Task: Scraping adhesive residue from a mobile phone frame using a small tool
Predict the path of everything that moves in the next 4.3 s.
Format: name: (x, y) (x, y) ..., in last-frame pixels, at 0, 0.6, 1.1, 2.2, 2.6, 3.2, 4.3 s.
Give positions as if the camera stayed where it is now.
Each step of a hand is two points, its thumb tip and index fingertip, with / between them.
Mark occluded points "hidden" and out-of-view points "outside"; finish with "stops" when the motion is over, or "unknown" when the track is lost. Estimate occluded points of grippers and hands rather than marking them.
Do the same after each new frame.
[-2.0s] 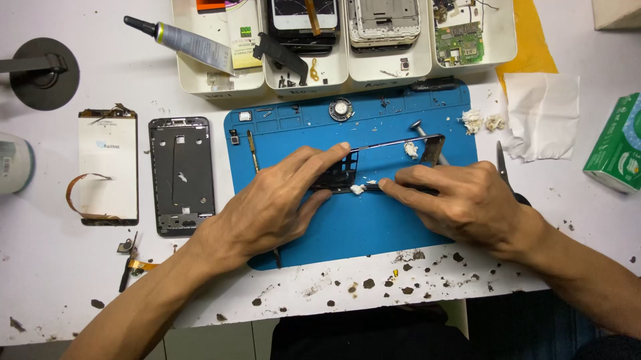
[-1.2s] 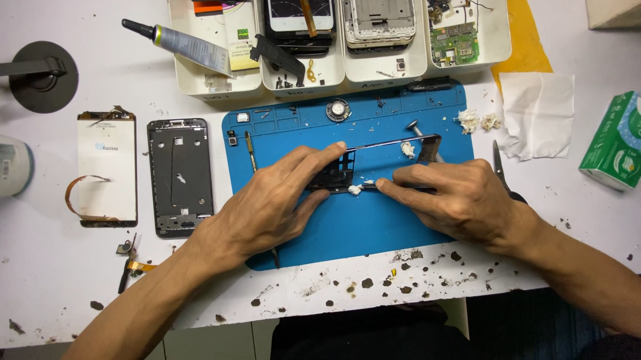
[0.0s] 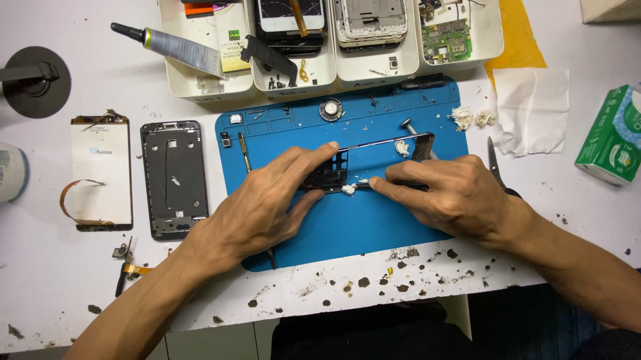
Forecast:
left hand: (320, 194)/(334, 147) (320, 195)/(334, 145) (321, 194)/(335, 147) (316, 191)/(337, 145) (316, 192)/(337, 145) (315, 196)/(339, 149) (342, 189)/(338, 143)
right hand: (403, 179)/(375, 180) (414, 180)/(381, 180) (412, 179)/(383, 179) (393, 187)/(369, 190) (393, 185)/(369, 188) (397, 194)/(376, 193) (392, 192)/(378, 196)

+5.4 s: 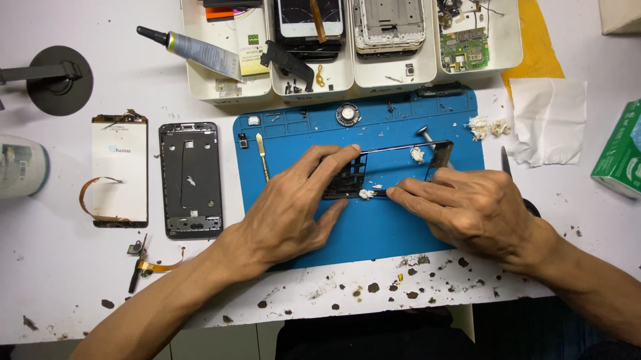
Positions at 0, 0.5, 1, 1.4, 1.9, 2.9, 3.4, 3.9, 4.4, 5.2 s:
black phone frame: (385, 173) (384, 172) (383, 171) (383, 174) (385, 175) (383, 174) (383, 173) (382, 174) (376, 162) (383, 167)
left hand: (342, 201)/(356, 149) (343, 196)/(356, 149) (362, 191)/(354, 147) (358, 189)/(354, 149) (356, 191)/(354, 151) (344, 199)/(354, 152) (346, 198)/(353, 151) (343, 198)/(353, 151) (344, 191)/(343, 158) (360, 188)/(350, 162)
right hand: (415, 191)/(390, 189) (421, 190)/(393, 188) (416, 194)/(393, 190) (422, 200)/(391, 195) (410, 194)/(385, 193) (430, 187)/(394, 189) (425, 188)/(392, 192) (400, 200)/(385, 194) (407, 201)/(389, 195) (411, 205)/(395, 198)

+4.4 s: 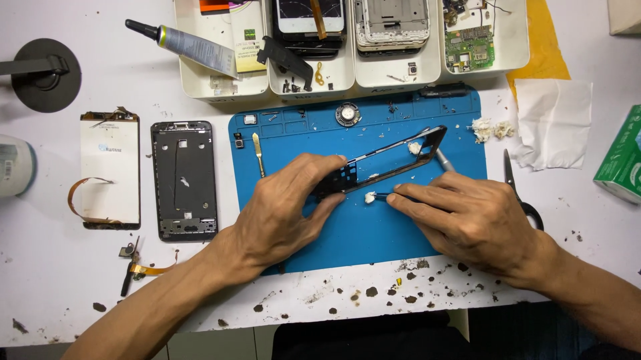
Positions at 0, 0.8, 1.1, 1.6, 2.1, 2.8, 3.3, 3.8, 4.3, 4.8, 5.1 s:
left hand: (343, 194)/(342, 162) (359, 192)/(349, 165) (358, 193)/(349, 165) (349, 194)/(362, 158) (360, 193)/(362, 160) (357, 192)/(365, 160) (343, 198)/(365, 160) (345, 198)/(365, 155) stops
right hand: (407, 206)/(389, 199) (411, 210)/(395, 203) (403, 217)/(385, 206) (413, 199)/(391, 192) (408, 208)/(392, 196) (404, 208)/(387, 196) (407, 201)/(397, 183) (402, 198)/(385, 194) (411, 196)/(387, 192) (416, 196)/(395, 190) (423, 192)/(392, 191)

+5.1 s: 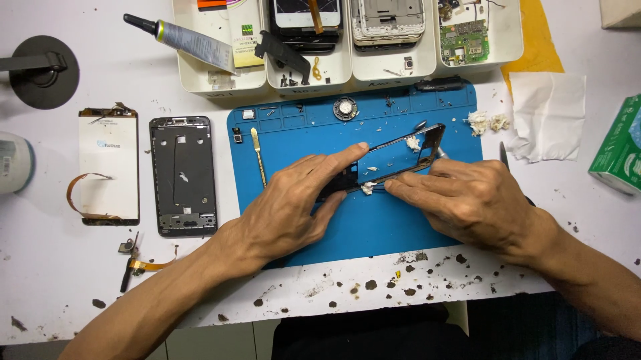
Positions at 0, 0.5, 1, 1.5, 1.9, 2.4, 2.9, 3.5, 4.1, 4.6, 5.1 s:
right hand: (421, 184)/(390, 183) (417, 185)/(387, 183) (403, 193)/(382, 186) (415, 186)/(386, 185) (412, 191)/(387, 187) (400, 192)/(382, 186) (414, 184)/(391, 183) (412, 184)/(389, 181) (416, 180)/(391, 180) (412, 180)/(391, 182) (404, 187)/(380, 185)

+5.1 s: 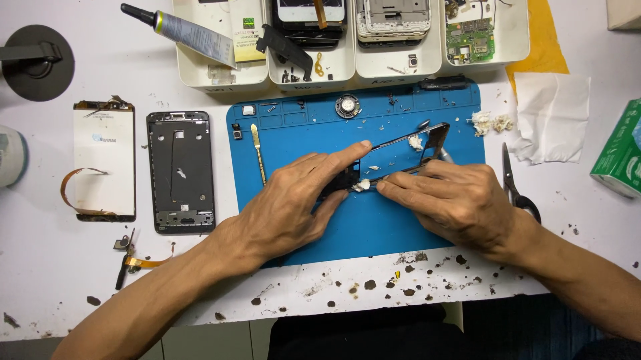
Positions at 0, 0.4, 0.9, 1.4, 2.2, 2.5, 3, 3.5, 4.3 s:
small white tissue wad: (362, 185) (363, 185) (365, 186) (366, 185) (375, 183) (373, 182) stops
right hand: (406, 188)/(382, 185) (405, 189)/(383, 185) (403, 192)/(386, 186) (404, 191)/(387, 186) (420, 182)/(397, 182) (422, 178)/(395, 180) (417, 187)/(395, 183) (416, 175)/(394, 179) (421, 183)/(396, 183)

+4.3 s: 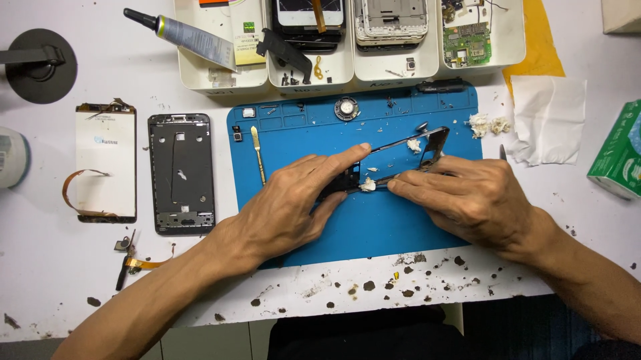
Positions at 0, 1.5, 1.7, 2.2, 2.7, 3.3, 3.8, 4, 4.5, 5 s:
black tweezers: (415, 182) (425, 193) (431, 194) (428, 196) (432, 200) (434, 198) (421, 193) (421, 181) (425, 178) (427, 178)
small white tissue wad: (368, 185) (379, 190) (386, 189) (380, 193) (383, 196) (384, 191) (371, 189) (370, 181) stops
right hand: (418, 185)/(394, 184) (418, 200)/(405, 187) (435, 202)/(410, 186) (418, 201)/(414, 191) (424, 210)/(418, 196) (421, 207)/(416, 198) (411, 200)/(400, 187) (408, 196)/(396, 181) (415, 189)/(396, 176) (431, 182)/(402, 177)

